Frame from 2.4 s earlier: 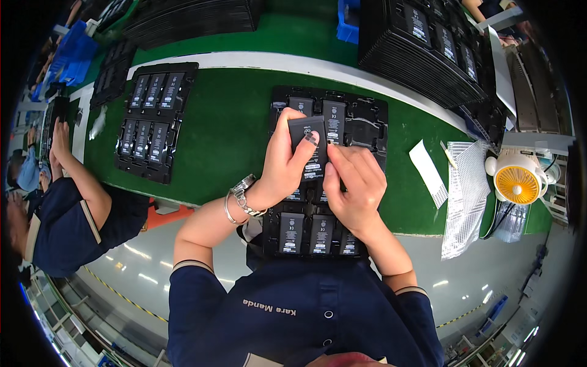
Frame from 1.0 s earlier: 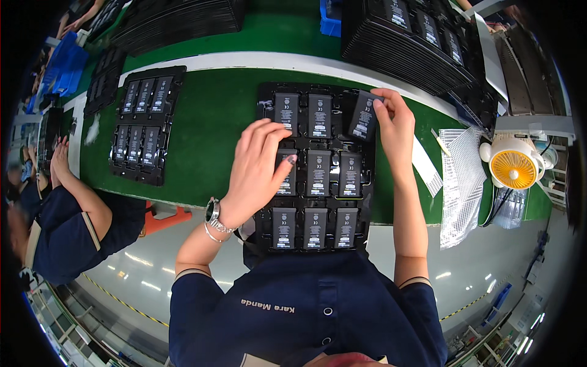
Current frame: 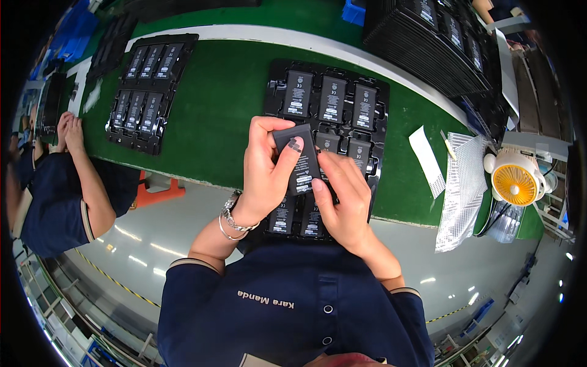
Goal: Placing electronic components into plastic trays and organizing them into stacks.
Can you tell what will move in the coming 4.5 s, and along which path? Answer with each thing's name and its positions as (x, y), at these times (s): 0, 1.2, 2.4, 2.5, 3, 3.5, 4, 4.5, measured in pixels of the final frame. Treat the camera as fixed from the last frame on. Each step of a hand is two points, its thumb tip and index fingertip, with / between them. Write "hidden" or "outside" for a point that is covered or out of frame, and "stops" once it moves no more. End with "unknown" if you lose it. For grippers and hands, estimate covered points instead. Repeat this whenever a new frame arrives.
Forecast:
black phone battery: (298, 160) (293, 158) hidden hidden hidden hidden hidden (289, 149)
black phone battery: (327, 150) (327, 150) (296, 154) (296, 155) (292, 152) (307, 163) (323, 157) hidden
black phone battery: (358, 157) (358, 157) (358, 157) (358, 157) (358, 157) (358, 157) (358, 157) (356, 174)
left hand: (298, 142)/(287, 124) (295, 143)/(290, 127) (304, 145)/(299, 129) (303, 145)/(298, 129) (298, 142)/(293, 127) (315, 155)/(310, 140) (324, 152)/(319, 136) (344, 178)/(334, 160)
right hand: (313, 182)/(319, 154) (332, 148)/(334, 137) (320, 170)/(320, 148) (319, 170)/(320, 149) (318, 173)/(313, 152) (329, 152)/(326, 159) (365, 145)/(370, 142) (349, 158)/(359, 150)

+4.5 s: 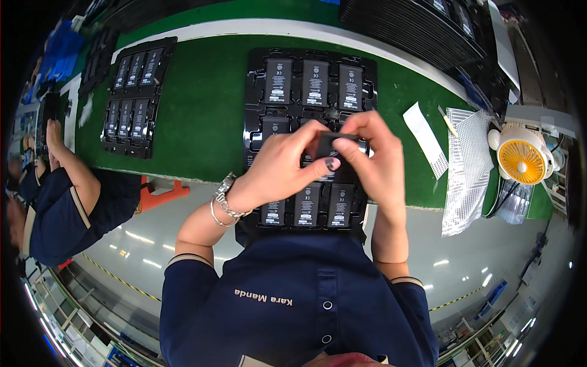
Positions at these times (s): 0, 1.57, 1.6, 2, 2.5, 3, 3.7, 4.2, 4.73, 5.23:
black phone battery: (336, 157) (301, 162) (302, 162) (355, 143) (345, 146) stops
black phone battery: (272, 208) (272, 208) (272, 208) (272, 208) (272, 208) (262, 217) (241, 200) (246, 193) (257, 189) (258, 189)
left hand: (334, 163)/(322, 145) (315, 149)/(306, 127) (315, 150)/(306, 128) (282, 171)/(272, 159) (263, 195)/(269, 170) (277, 209)/(266, 193) (272, 163)/(255, 153) (286, 162)/(273, 146) (289, 158)/(278, 145) (291, 158)/(278, 145)
right hand: (336, 142)/(346, 132) (327, 152)/(325, 155) (327, 152)/(325, 154) (370, 130)/(369, 114) (358, 139)/(358, 130) (323, 173)/(316, 166) (293, 194)/(292, 176) (291, 198)/(288, 171) (298, 171)/(298, 174) (296, 172)/(299, 177)

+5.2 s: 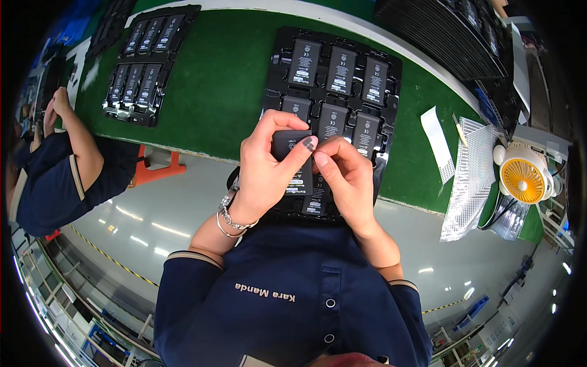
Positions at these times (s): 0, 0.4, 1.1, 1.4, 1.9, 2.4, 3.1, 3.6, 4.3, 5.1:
black phone battery: (293, 163) (294, 165) (295, 166) (295, 166) (296, 160) (305, 158) (307, 164) (286, 176) (283, 187) (283, 187)
black phone battery: (315, 196) (315, 196) (315, 196) (315, 196) (315, 196) (315, 196) (315, 196) (315, 196) (320, 196) (295, 164)
left hand: (311, 141)/(300, 126) (312, 142)/(301, 127) (312, 143)/(301, 128) (313, 143)/(302, 128) (311, 137)/(301, 121) (306, 128)/(303, 113) (311, 136)/(306, 124) (289, 161)/(280, 153) (278, 173)/(278, 161) (307, 154)/(301, 141)
right hand: (315, 156)/(316, 162) (316, 157)/(317, 163) (318, 158)/(317, 164) (318, 158)/(317, 163) (311, 169)/(313, 168) (316, 172)/(320, 172) (325, 168)/(320, 173) (330, 177)/(331, 168) (325, 183)/(331, 175) (333, 159)/(332, 135)

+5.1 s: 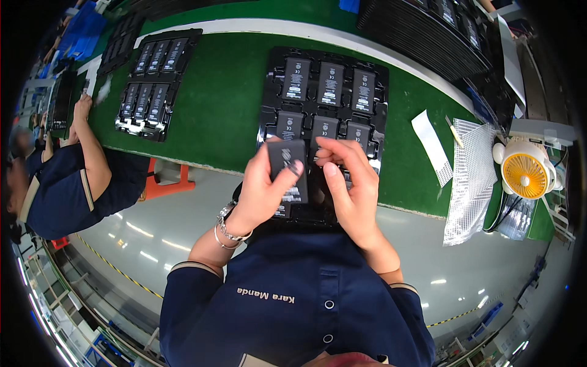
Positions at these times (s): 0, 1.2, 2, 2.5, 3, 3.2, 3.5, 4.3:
black phone battery: (288, 172) (304, 166) (320, 180) (330, 189) (318, 197) (312, 202) stops
black phone battery: hidden (346, 211) (346, 211) (346, 211) (348, 209) (348, 208) (349, 208) (297, 167)
left hand: (299, 162)/(295, 151) (309, 160)/(303, 146) (315, 163)/(321, 161) (319, 170)/(324, 171) (274, 170)/(273, 160) (274, 172)/(274, 160) (293, 173)/(295, 161) (300, 157)/(300, 143)
right hand: (323, 165)/(321, 143) (330, 159)/(321, 166) (330, 163)/(326, 174) (336, 170)/(333, 170) (324, 189)/(323, 177) (340, 186)/(342, 177) (353, 199)/(361, 187) (320, 185)/(321, 163)

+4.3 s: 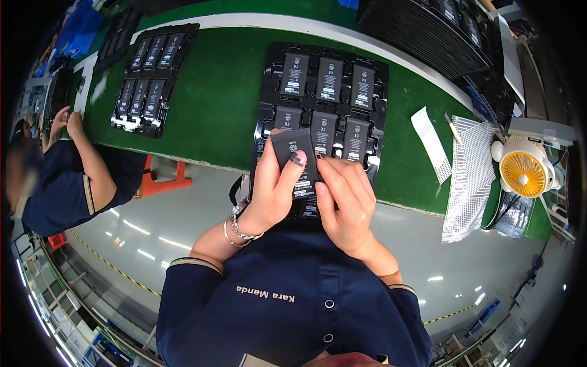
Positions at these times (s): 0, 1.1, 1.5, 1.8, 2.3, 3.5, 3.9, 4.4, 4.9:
black plastic battery tray: (322, 135) (322, 135) (322, 135) (322, 135) (322, 135) (322, 135) (321, 137) (299, 122) (438, 4)
black phone battery: (362, 87) (362, 87) (362, 87) (362, 87) (362, 87) (362, 87) (362, 87) (336, 35) hidden
black phone battery: (287, 122) (287, 122) (287, 122) (287, 122) (287, 122) (287, 122) (287, 122) (244, 128) outside
black phone battery: (322, 135) (322, 135) (322, 135) (322, 135) (322, 135) (322, 135) (322, 135) (292, 121) outside
black phone battery: (356, 141) (356, 141) (356, 141) (356, 141) (356, 141) (356, 141) (356, 141) (346, 118) (477, 8)
black phone battery: (281, 192) (281, 192) (281, 192) (281, 192) (281, 192) (281, 192) (281, 192) (253, 213) (396, 27)
black phone battery: (309, 206) (309, 206) (309, 206) (309, 206) (309, 206) (309, 206) (309, 206) (300, 214) (454, 54)
black phone battery: (296, 163) (309, 175) (313, 182) (320, 188) (327, 189) (344, 201) (344, 201) (348, 206) (492, 80)
left hand: (299, 153)/(299, 139) (314, 165)/(313, 152) (320, 169)/(321, 160) (329, 181)/(336, 167) (338, 189)/(332, 174) (266, 143)/(258, 114) (264, 142)/(256, 118) (187, 143)/(197, 118) (231, 124)/(234, 104)
right hand: (319, 182)/(321, 159) (329, 166)/(328, 171) (339, 165)/(332, 174) (342, 175)/(338, 183) (344, 177)/(343, 155) (365, 186)/(363, 179) (370, 187)/(378, 172) (379, 180)/(390, 135) (511, 66)/(498, 43)

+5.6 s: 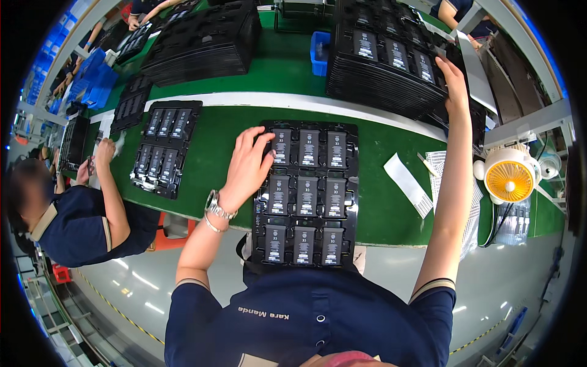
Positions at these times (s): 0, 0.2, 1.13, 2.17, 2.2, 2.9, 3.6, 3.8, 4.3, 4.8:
black phone battery: (281, 147) (281, 147) (291, 199) (291, 192) (285, 182) (276, 148) stops
black phone battery: (308, 148) (308, 148) (308, 148) (308, 148) (308, 148) (321, 158) (328, 195) (311, 204) (291, 189) (293, 195)
left hand: (271, 154)/(271, 137) (275, 144)/(275, 125) (292, 183)/(283, 176) (290, 175)/(282, 170) (284, 169)/(277, 165) (278, 140)/(280, 131) (300, 182)/(293, 182) (323, 207)/(309, 193) (294, 177)/(292, 178) (296, 181)/(293, 180)
right hand: (436, 58)/(432, 56) (449, 65)/(451, 61) (308, 212)/(308, 191) (320, 180)/(317, 187) (321, 173)/(317, 180) (326, 142)/(328, 134) (331, 179)/(334, 170) (315, 189)/(314, 178) (308, 203)/(308, 181) (313, 205)/(312, 190)

